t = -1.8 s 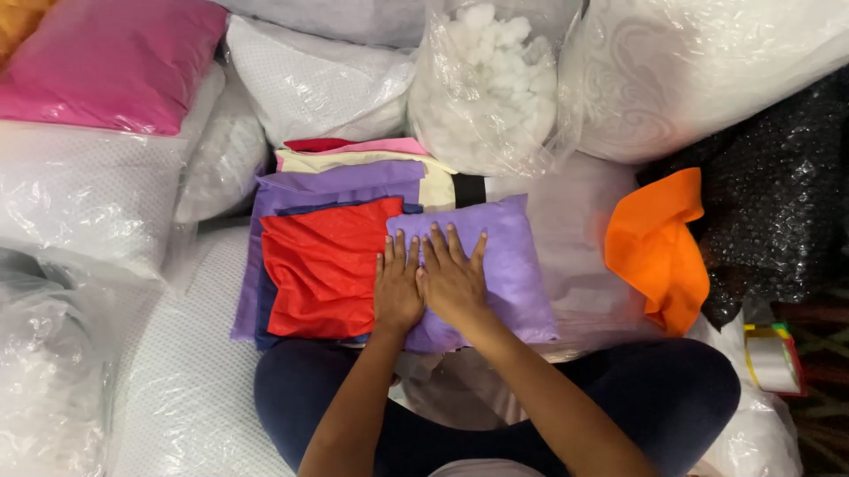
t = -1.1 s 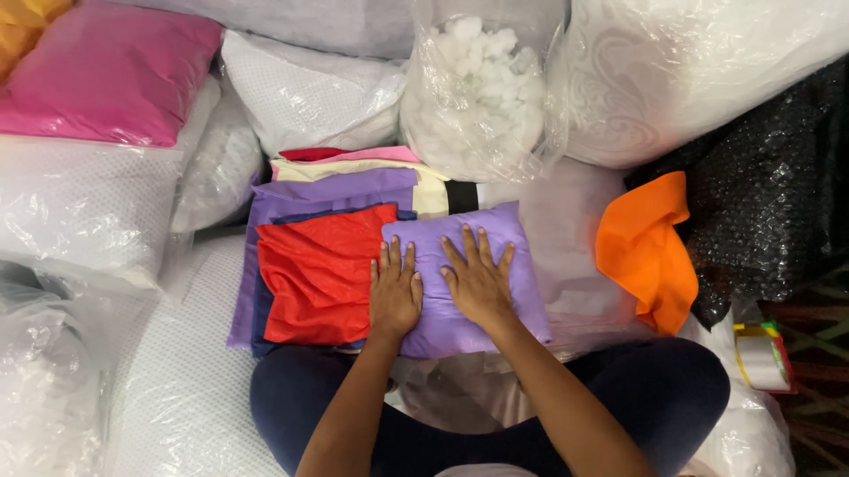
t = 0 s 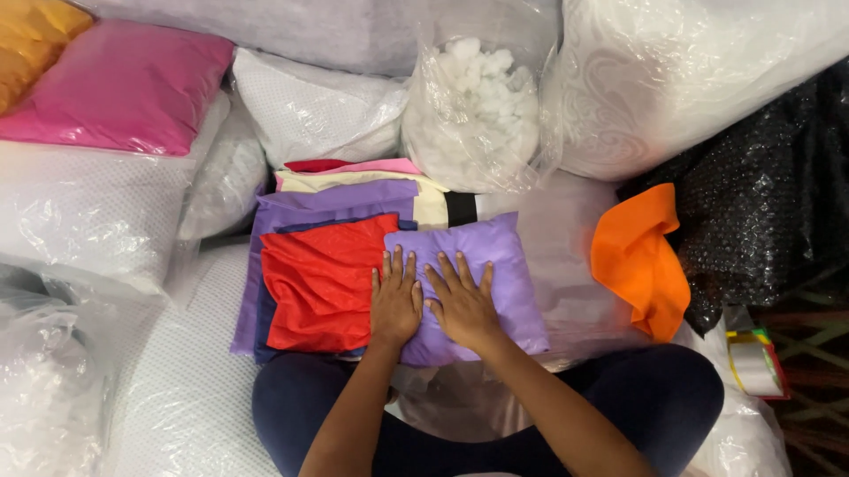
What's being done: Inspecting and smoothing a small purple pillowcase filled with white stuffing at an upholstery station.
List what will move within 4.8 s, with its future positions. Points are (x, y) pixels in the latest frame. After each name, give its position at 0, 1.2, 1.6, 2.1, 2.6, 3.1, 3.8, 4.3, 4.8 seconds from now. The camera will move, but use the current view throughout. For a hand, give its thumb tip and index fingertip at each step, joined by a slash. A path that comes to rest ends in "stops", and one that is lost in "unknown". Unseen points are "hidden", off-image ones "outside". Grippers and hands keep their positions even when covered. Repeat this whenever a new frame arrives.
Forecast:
left hand: (417, 284)/(413, 253) (416, 284)/(411, 253) (418, 285)/(412, 254) (416, 284)/(411, 253) (399, 275)/(365, 259) (424, 274)/(382, 249) (443, 276)/(414, 234) (456, 269)/(420, 225) (462, 297)/(430, 225)
right hand: (429, 302)/(427, 269) (437, 289)/(441, 256) (434, 316)/(438, 278) (446, 304)/(450, 268) (456, 295)/(460, 258) (440, 319)/(450, 274) (512, 291)/(506, 252) (515, 267)/(512, 231) (518, 271)/(503, 226)

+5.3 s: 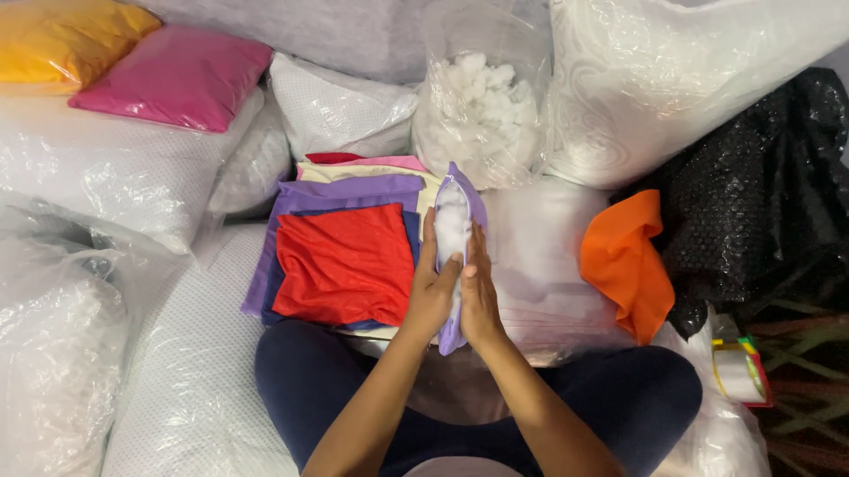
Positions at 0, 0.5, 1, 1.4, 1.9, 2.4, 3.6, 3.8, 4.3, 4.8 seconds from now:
small purple stuffed pillowcase: (456, 252) (470, 278) (477, 277) (474, 279) (473, 280) (474, 277) (473, 282) (473, 283) (471, 283) (471, 276)
left hand: (458, 254)/(429, 208) (403, 259)/(397, 239) (442, 265)/(415, 234) (435, 266)/(432, 236) (435, 271)/(429, 242) (447, 261)/(446, 231) (443, 266)/(444, 238) (442, 265)/(443, 239) (440, 266)/(440, 240) (401, 257)/(394, 230)
right hand: (469, 263)/(471, 224) (473, 276)/(485, 245) (471, 286)/(482, 256) (467, 276)/(478, 247) (456, 276)/(472, 247) (453, 263)/(461, 236) (461, 299)/(475, 267) (461, 296)/(476, 265) (460, 277)/(470, 249) (460, 291)/(471, 254)

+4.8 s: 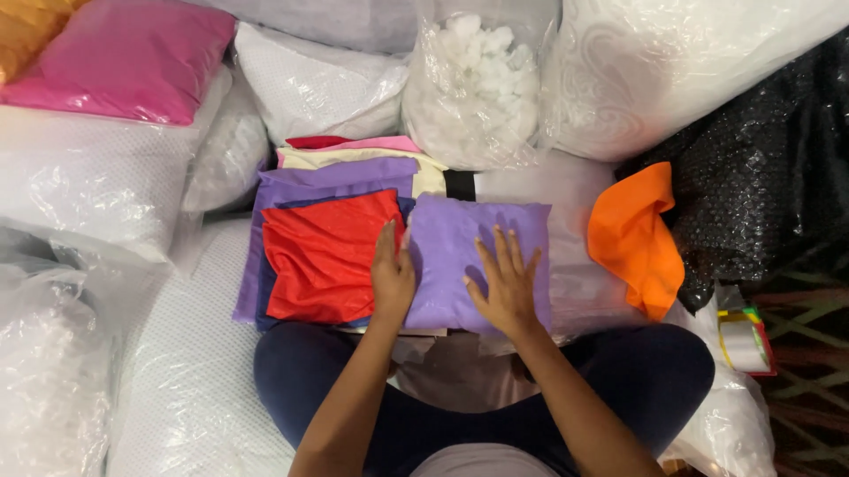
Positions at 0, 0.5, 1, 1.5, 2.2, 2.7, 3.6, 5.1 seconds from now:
small purple stuffed pillowcase: (478, 264) (482, 265) (475, 254) (483, 249) (474, 249) (469, 245) (460, 241) (467, 249)
left hand: (403, 248)/(394, 220) (401, 251)/(405, 252) (454, 241)/(438, 205) (466, 282)/(447, 205) (476, 264)/(446, 206) (448, 229)/(445, 191) (450, 226)/(446, 209) (443, 226)/(421, 201)
right hand: (467, 280)/(477, 241) (466, 286)/(462, 272) (517, 255)/(503, 217) (523, 242)/(514, 208) (499, 249)/(494, 217) (508, 238)/(509, 206) (505, 242)/(498, 204) (504, 228)/(492, 215)

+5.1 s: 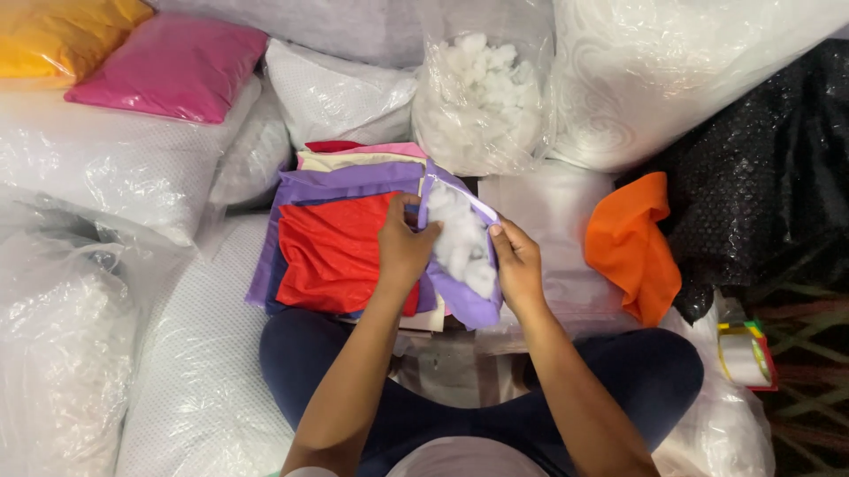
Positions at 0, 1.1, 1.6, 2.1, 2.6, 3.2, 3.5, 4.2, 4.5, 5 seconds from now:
small purple stuffed pillowcase: (460, 246) (460, 260) (471, 268) (467, 268) (467, 259) (460, 259) (459, 260) (459, 266) (456, 266) (459, 260)
left hand: (440, 225)/(420, 201) (411, 200)/(402, 171) (429, 258)/(444, 240) (433, 286)/(433, 252) (437, 276)/(444, 253) (439, 289)/(424, 269) (435, 299)/(428, 258) (434, 293)/(421, 275) (425, 296)/(409, 275) (429, 320)/(446, 263)
right hand: (494, 227)/(484, 214) (487, 303)/(480, 271) (504, 287)/(486, 272) (510, 278)/(497, 256) (512, 262)/(502, 259) (485, 276)/(493, 264) (488, 276)/(490, 254) (493, 283)/(495, 271) (497, 281)/(497, 271) (479, 291)/(476, 267)

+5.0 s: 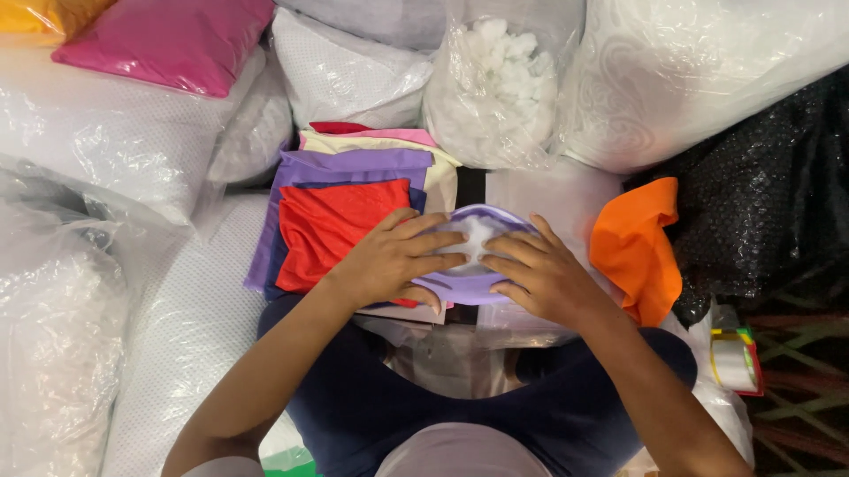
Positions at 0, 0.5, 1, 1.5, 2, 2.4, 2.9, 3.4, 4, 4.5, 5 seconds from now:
left hand: (441, 316)/(462, 259) (438, 285)/(443, 254) (432, 273)/(421, 257) (429, 287)/(422, 260) (443, 242)/(414, 213) (433, 248)/(412, 212) (431, 273)/(428, 254) (431, 275)/(439, 256) (426, 257)/(424, 237) (405, 253)/(402, 222) (415, 232)/(415, 223)
right hand: (490, 288)/(488, 263) (498, 272)/(496, 256) (514, 268)/(516, 263) (516, 272)/(515, 261) (523, 239)/(538, 236) (520, 249)/(532, 248) (514, 268)/(512, 263) (519, 275)/(522, 271) (520, 258)/(525, 251) (521, 269)/(520, 257) (513, 272)/(518, 246)

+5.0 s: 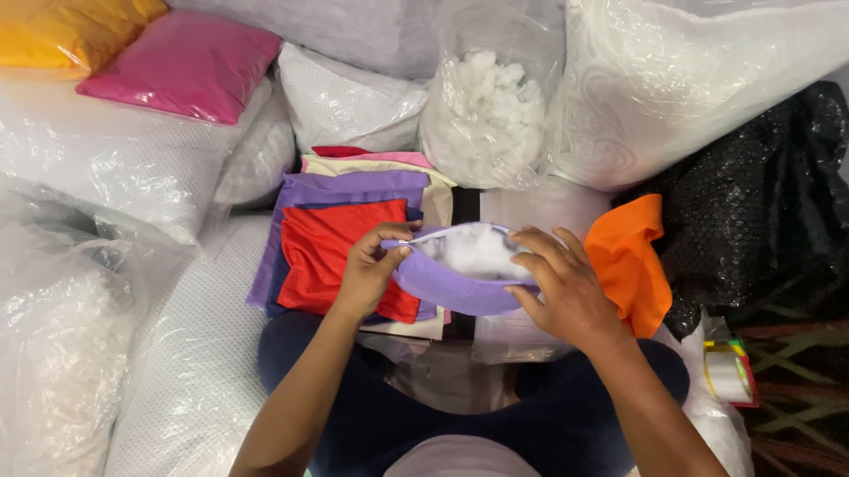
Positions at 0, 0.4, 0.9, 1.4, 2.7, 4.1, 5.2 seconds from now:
small purple stuffed pillowcase: (467, 266) (464, 268) (460, 266) (457, 243) (461, 215) (460, 217) (452, 228)
handful of white stuffing: hidden hidden hidden hidden (489, 75) (513, 103) (431, 208)
left hand: (412, 248)/(413, 239) (409, 251)/(410, 243) (399, 247)/(399, 239) (395, 229)/(396, 222) (403, 212)/(407, 203) (407, 212)/(407, 194) (397, 201)/(403, 193)
right hand: (506, 285)/(510, 259) (475, 296)/(468, 258) (517, 278)/(516, 267) (498, 273)/(492, 255) (484, 88)/(502, 50) (523, 113)/(526, 86) (447, 223)/(438, 197)

